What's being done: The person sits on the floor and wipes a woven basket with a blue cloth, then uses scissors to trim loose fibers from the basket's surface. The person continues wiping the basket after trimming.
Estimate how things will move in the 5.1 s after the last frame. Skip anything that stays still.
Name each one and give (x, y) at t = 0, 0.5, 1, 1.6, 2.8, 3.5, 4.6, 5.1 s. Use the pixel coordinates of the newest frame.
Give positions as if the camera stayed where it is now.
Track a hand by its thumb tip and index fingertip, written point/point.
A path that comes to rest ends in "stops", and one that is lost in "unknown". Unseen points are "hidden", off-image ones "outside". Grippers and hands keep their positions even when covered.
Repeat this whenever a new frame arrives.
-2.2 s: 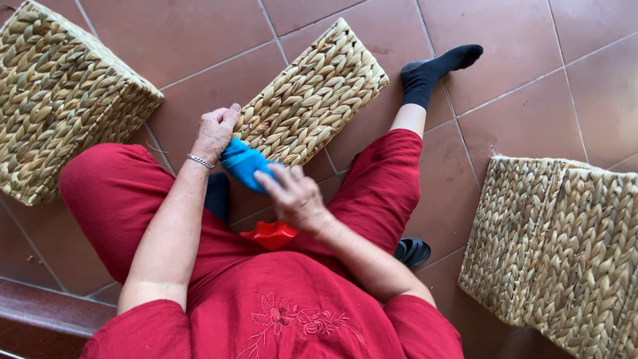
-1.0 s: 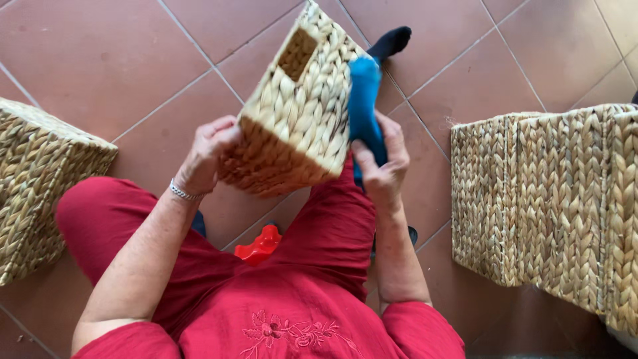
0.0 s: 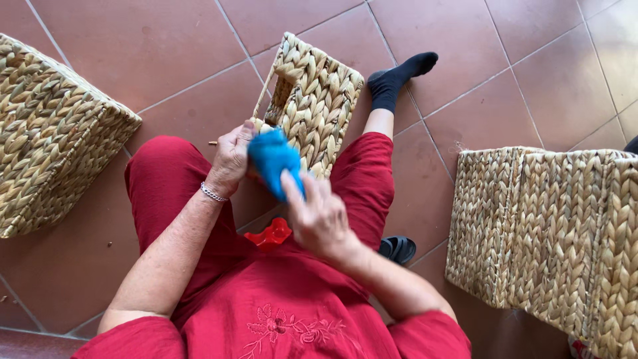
small woven basket: (307, 108) (299, 118) (299, 117) (244, 97) (150, 44) outside hidden hidden
blue cloth: (276, 163) (335, 48) (285, 198) (257, 105) (285, 71) (72, 14) (462, 183) outside
left hand: (248, 123)/(268, 131) (257, 123)/(271, 135) (245, 124)/(257, 127) (146, 111)/(148, 108) (33, 34)/(43, 35) outside unknown
right hand: (300, 198)/(289, 170) (331, 81)/(347, 48) (305, 231)/(304, 201) (256, 149)/(271, 120) (285, 65)/(286, 53) (54, 3)/outside (451, 199)/(463, 180) outside

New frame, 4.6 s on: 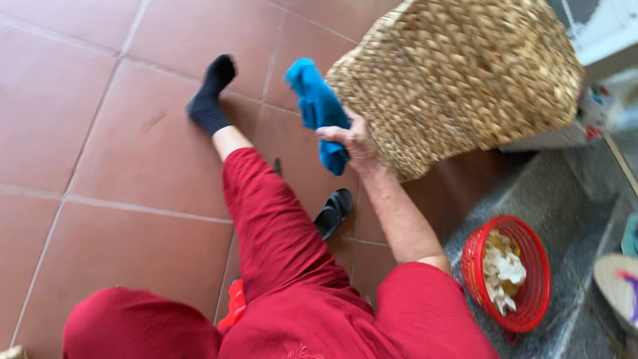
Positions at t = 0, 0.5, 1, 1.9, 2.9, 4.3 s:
larger woven basket: (493, 65) (493, 65) (512, 80) (493, 81) (74, 154) (167, 163)
blue cloth: (321, 112) (589, 131) (563, 126) (506, 194) (216, 106) (141, 223)
right hand: (325, 129)/(321, 109) (593, 109)/(615, 116) (549, 115)/(570, 111) (471, 191)/(483, 193) (222, 131)/(209, 110) (179, 207)/(151, 213)

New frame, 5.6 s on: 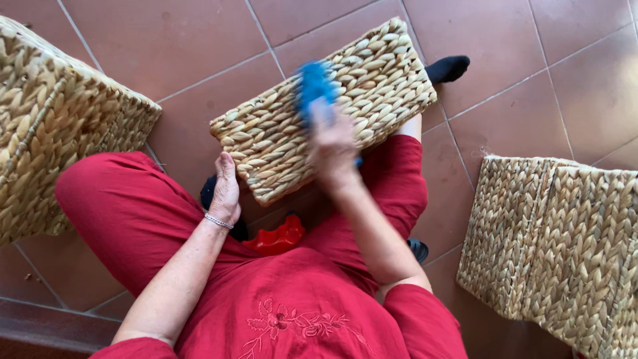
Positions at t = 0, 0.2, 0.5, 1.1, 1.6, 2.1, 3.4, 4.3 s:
larger woven basket: (321, 112) (321, 109) (311, 113) (315, 113) (323, 123) (325, 130) (331, 83) (326, 82)
blue cloth: (317, 98) (243, 170) (406, 69) (270, 174) (407, 152) (432, 152) (281, 127) (272, 156)
left hand: (222, 157)/(235, 150) (225, 160)/(240, 154) (221, 156)/(221, 149) (212, 154)/(199, 137) (355, 43)/(338, 18) (368, 23)/(352, 45) (231, 110)/(252, 125) (225, 106)/(241, 126)
right hand: (323, 132)/(318, 102) (264, 193)/(248, 173) (399, 95)/(404, 69) (298, 191)/(282, 176) (418, 152)/(418, 143) (450, 160)/(440, 143) (310, 170)/(293, 140) (311, 190)/(289, 161)

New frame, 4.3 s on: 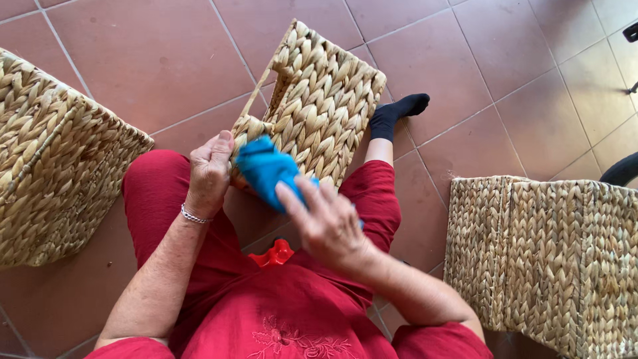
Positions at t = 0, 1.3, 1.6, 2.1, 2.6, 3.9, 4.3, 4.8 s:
larger woven basket: (314, 115) (290, 122) (281, 114) (211, 116) (227, 119) (256, 153) (268, 151) (276, 134)
blue cloth: (271, 175) (348, 91) (263, 182) (314, 173) (339, 150) (340, 139) (197, 151) (349, 129)
left hand: (226, 135)/(239, 153) (201, 140)/(217, 154) (180, 138)/(200, 149) (82, 70)/(93, 74) (119, 105)/(132, 114) (168, 148)/(170, 142) (175, 139)/(189, 134) (192, 124)/(187, 125)
right hand: (305, 204)/(287, 177) (340, 132)/(348, 104) (295, 215)/(290, 195) (322, 157)/(311, 157) (339, 142)/(338, 139) (323, 153)/(341, 135) (219, 181)/(209, 156) (339, 143)/(353, 128)

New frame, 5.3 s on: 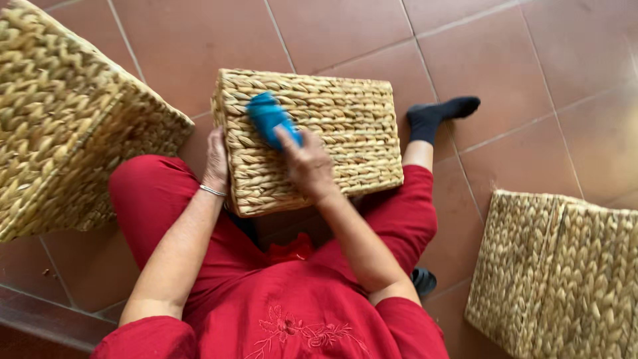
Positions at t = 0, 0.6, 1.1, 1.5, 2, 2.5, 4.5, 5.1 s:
blue cloth: (273, 122) (290, 153) (405, 168) (296, 129) (382, 106) (402, 139) (365, 108) (365, 108)
left hand: (217, 126)/(238, 120) (201, 124)/(221, 113) (200, 124)/(221, 114) (198, 131)/(218, 120) (203, 126)/(227, 120) (205, 122)/(224, 118) (259, 134)/(257, 131) (287, 139)/(287, 138)
right hand: (294, 151)/(286, 128) (292, 191)/(292, 166) (395, 180)/(408, 162) (293, 168)/(291, 142) (374, 130)/(384, 105) (406, 141)/(412, 129) outside (393, 266)/(395, 263)

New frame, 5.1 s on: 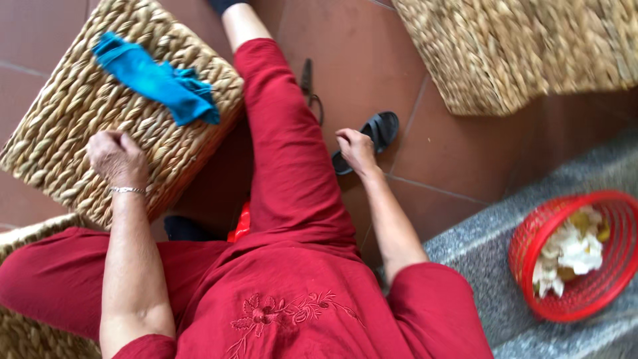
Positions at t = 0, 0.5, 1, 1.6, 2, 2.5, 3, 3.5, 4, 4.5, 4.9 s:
dark metal scissors: (310, 92) (329, 54) (350, 11) (141, 71) (148, 84) (152, 89) (150, 90) (168, 86) (186, 116) (174, 112) (179, 110)
left hand: (122, 134)/(120, 133) (133, 116)/(132, 122) (138, 106)/(137, 111) (136, 99)/(133, 104) (138, 106)/(134, 108) (137, 107)/(133, 111) (134, 103)/(132, 109) (71, 146)/(62, 142) (158, 133)/(155, 137) (157, 132)/(151, 131) (162, 129)/(158, 131)
right hand: (335, 131)/(335, 126) (290, 83)/(292, 88) (335, 2)/(336, 2) (161, 87)/(125, 55) (173, 93)/(127, 72) (177, 96)/(131, 80) (175, 95)/(135, 80) (187, 103)/(153, 73) (205, 127)/(172, 104) (201, 120)/(157, 102) (206, 118)/(164, 99)

